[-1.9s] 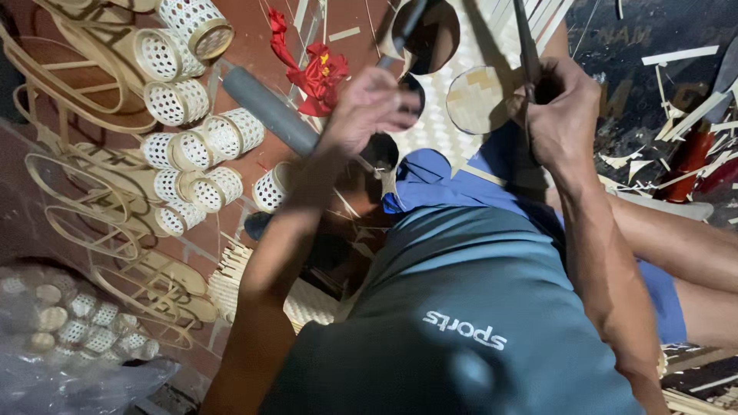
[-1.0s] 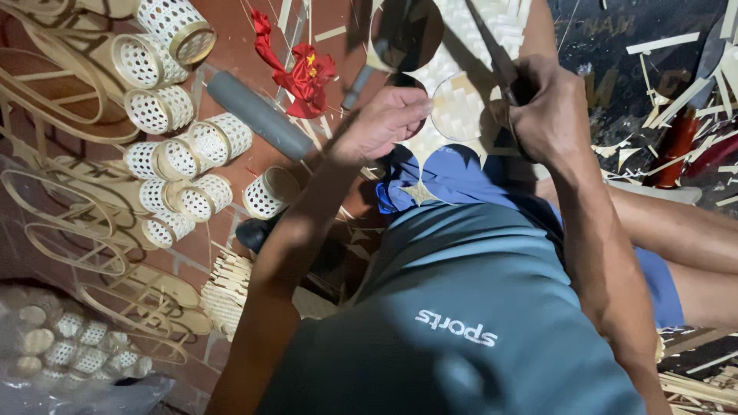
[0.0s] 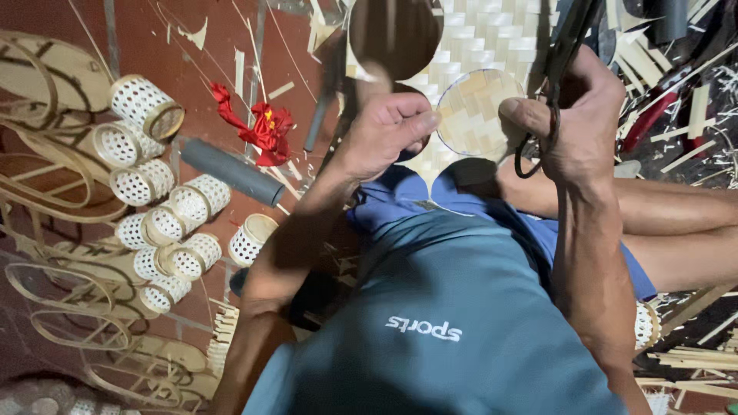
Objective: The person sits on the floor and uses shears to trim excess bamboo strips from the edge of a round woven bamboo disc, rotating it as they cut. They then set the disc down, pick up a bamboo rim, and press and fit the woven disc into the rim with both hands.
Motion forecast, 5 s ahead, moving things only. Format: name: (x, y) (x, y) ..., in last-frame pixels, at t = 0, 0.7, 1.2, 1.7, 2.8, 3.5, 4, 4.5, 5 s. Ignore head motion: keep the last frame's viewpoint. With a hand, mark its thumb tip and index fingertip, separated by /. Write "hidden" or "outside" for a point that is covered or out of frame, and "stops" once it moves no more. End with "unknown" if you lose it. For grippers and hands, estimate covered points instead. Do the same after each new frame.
large dark metal shears: (559, 63) outside (585, 133) hidden (641, 133) (662, 130) (636, 140) (618, 139) (623, 144)
round woven bamboo disc: (481, 113) (508, 60) outside (644, 2) (614, 72) (615, 70) (607, 78) (591, 83) (599, 79)
woven bamboo sheet with round holes: (484, 40) outside outside outside (534, 4) (529, 7) outside outside outside
left hand: (434, 120)/(433, 135) (495, 63)/(505, 23) outside outside (591, 84)/(600, 103) (592, 72)/(631, 91) (590, 84)/(609, 68) (577, 92)/(583, 72) (583, 84)/(582, 53)
right hand: (504, 100)/(534, 79) (694, 36)/outside (541, 169)/(560, 133) (613, 251)/(604, 198) (553, 179)/(556, 164) (573, 166)/(588, 135) (557, 171)/(580, 147) (556, 155)/(587, 128) (563, 169)/(608, 114)

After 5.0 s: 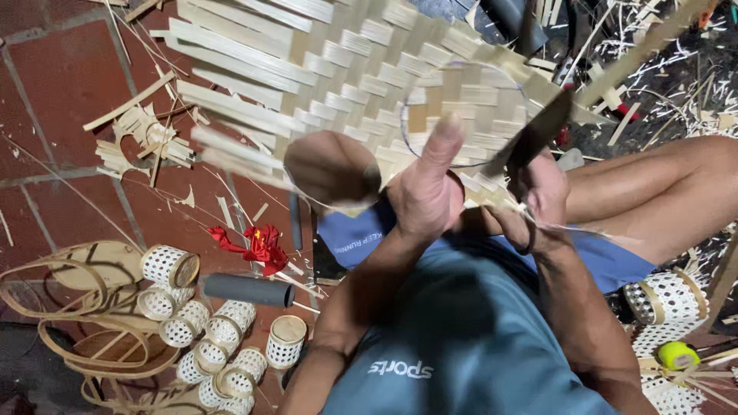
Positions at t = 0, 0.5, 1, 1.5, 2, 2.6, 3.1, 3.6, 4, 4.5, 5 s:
large dark metal shears: (521, 156) (527, 154) (524, 152) (525, 156) (529, 165) (530, 179) (529, 177) (536, 179) (536, 180) (534, 183) (527, 181)
round woven bamboo disc: (465, 114) (463, 125) (460, 135) (463, 144) (467, 153) (468, 161) (470, 164) (469, 176) (467, 180) (470, 188) (467, 196)
woven bamboo sheet with round holes: (363, 75) (360, 78) (358, 74) (380, 71) (393, 67) (417, 72) (444, 67) (486, 74) (504, 76) (532, 84) (546, 98)
left hand: (446, 128)/(438, 102) (449, 142)/(449, 118) (449, 147)/(453, 134) (450, 153)/(472, 155) (456, 162)/(461, 147) (460, 163)/(469, 143) (463, 169)/(472, 145) (466, 178)/(476, 154) (466, 183)/(476, 160) (475, 191)/(464, 182) (471, 195)/(461, 173)
right hand: (480, 199)/(494, 136) (490, 199)/(495, 169) (497, 198)/(498, 184) (496, 191)/(497, 177) (502, 202)/(499, 159) (512, 206)/(504, 166) (513, 203)/(505, 170) (524, 206)/(515, 178) (534, 207)/(528, 196) (534, 211)/(530, 201) (542, 216)/(536, 196)

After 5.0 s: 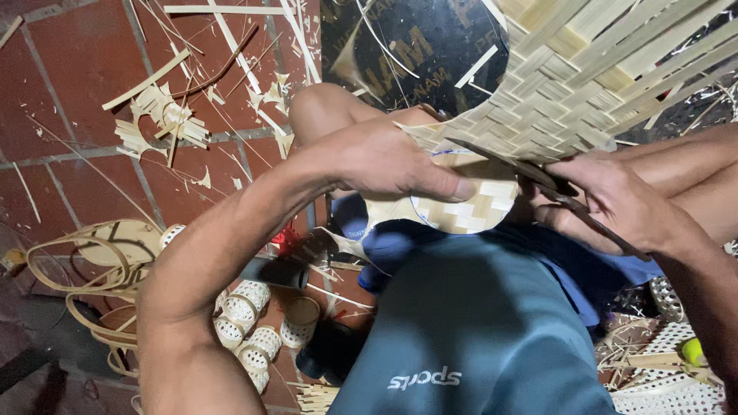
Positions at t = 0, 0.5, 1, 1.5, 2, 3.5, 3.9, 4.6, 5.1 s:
large dark metal shears: (533, 175) (522, 161) (594, 75) (559, 64) (663, 58) (514, 134) (513, 143) (536, 140) (534, 149)
round woven bamboo disc: (464, 191) (451, 185) (438, 130) (454, 139) (493, 63) (454, 106) (457, 105) (482, 110) (482, 113)
woven bamboo sheet with round holes: (553, 86) (534, 70) (490, 3) (497, 34) outside (615, 80) (634, 80) (634, 108) (633, 120)
left hand: (466, 192)/(460, 166) (458, 185)/(454, 134) (429, 131)/(418, 130) (449, 130)/(432, 132) (484, 125)/(488, 82) (464, 113)/(469, 91) (465, 115)/(471, 92) (495, 117)/(504, 105) (492, 125)/(500, 97)
right hand: (547, 213)/(542, 192) (544, 199)/(539, 179) (531, 160)/(555, 97) (493, 126)/(517, 92) (536, 87)/(583, 55) (506, 189)/(478, 140) (510, 198)/(479, 126) (536, 186)/(496, 163) (540, 183)/(493, 171)

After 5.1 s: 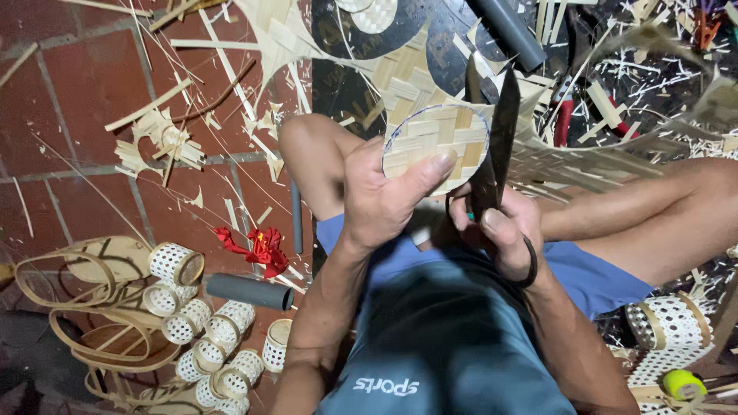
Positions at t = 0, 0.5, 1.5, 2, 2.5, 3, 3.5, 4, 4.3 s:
large dark metal shears: (489, 182) (495, 186) (501, 185) (500, 195) (496, 196) (495, 201) (512, 187) (513, 190) (518, 197)
round woven bamboo disc: (436, 150) (440, 164) (437, 184) (437, 193) (432, 200) (426, 207) (437, 178) (438, 183) (439, 191)
woven bamboo sheet with round holes: (559, 161) (554, 172) (491, 110) (483, 125) (500, 148) (497, 159) (526, 150) (517, 117) (525, 129)
left hand: (444, 161)/(452, 137) (445, 176)/(461, 160) (437, 197)/(457, 173) (434, 208)/(448, 187) (431, 212)/(438, 195) (423, 221)/(428, 203) (437, 192)/(444, 167) (440, 185)/(459, 156) (439, 193)/(460, 165)
right hand: (491, 213)/(457, 201) (507, 227)/(466, 208) (491, 237)/(487, 224) (494, 235)/(486, 213) (496, 233)/(487, 201) (496, 238)/(490, 214) (507, 220)/(504, 202) (502, 226)/(506, 215) (502, 226)/(494, 193)

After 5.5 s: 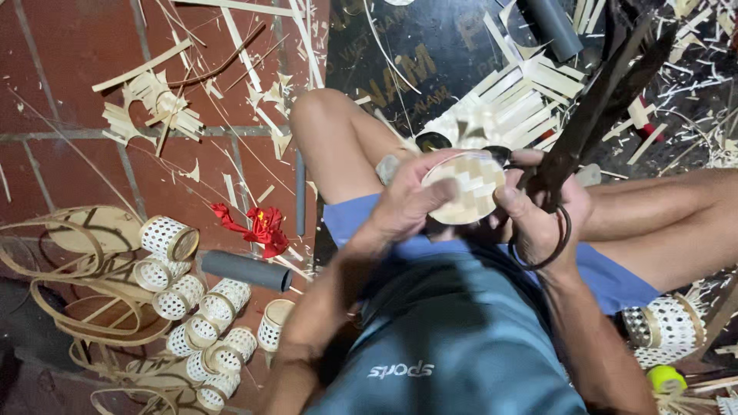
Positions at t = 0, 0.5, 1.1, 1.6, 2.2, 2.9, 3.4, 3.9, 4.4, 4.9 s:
large dark metal shears: (559, 161) (528, 171) (636, 200) (651, 211) (668, 165) (589, 131) (607, 131) (603, 124) (613, 131) (597, 138)
round woven bamboo disc: (464, 188) (464, 200) (554, 192) (576, 201) (566, 147) (491, 149) (489, 149) (494, 155) (505, 161) (484, 177)
woven bamboo sheet with round holes: (490, 115) (490, 115) (490, 115) (510, 108) (437, 116) (429, 134) (422, 137) (430, 140) (434, 148) (422, 149)
left hand: (454, 183)/(481, 161) (442, 176)/(462, 168) (419, 38)/(413, 28) (466, 120)/(462, 100) (401, 120)/(396, 140) (439, 153)/(436, 179) (445, 167)/(452, 170) (448, 171)/(441, 190) (448, 216)/(458, 181) (467, 188)/(483, 177)
right hand: (504, 190)/(517, 159) (488, 194)/(507, 170) (586, 199)/(601, 185) (608, 210)/(619, 196) (617, 151)/(645, 106) (543, 140)/(569, 107) (545, 154)/(567, 104) (533, 165)/(560, 121) (538, 168)/(571, 128) (532, 181)/(565, 135)

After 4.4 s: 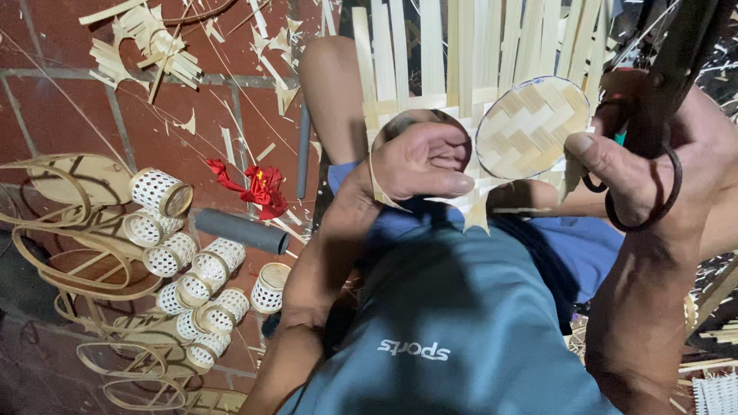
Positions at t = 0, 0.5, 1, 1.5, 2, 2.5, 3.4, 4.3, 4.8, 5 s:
large dark metal shears: (657, 98) (639, 104) (636, 90) (629, 95) (644, 80) (635, 93) (626, 110) (635, 106) (577, 152) (557, 147)
round woven bamboo disc: (533, 127) (508, 143) (509, 145) (513, 139) (527, 131) (534, 122) (530, 134) (529, 131) (508, 137) (498, 138)
woven bamboo sheet with round holes: (473, 98) (458, 100) (452, 107) (454, 119) (460, 110) (467, 114) (464, 120) (462, 116) (451, 114) (439, 115)
left hand: (464, 183)/(477, 148) (488, 154)/(504, 144) (492, 155)/(502, 147) (484, 132)/(511, 129) (483, 124)/(515, 147) (492, 130)/(524, 138) (488, 138)/(529, 137) (494, 139)/(523, 155) (497, 155)/(512, 140) (464, 181)/(495, 150)
right hand: (569, 135)/(608, 95) (561, 149)/(603, 101) (560, 155)/(581, 96) (560, 147)/(583, 84) (568, 142)/(587, 74) (555, 139)/(631, 49) (548, 165)/(600, 59) (552, 167)/(598, 57) (512, 197)/(567, 98) (520, 162)/(559, 95)

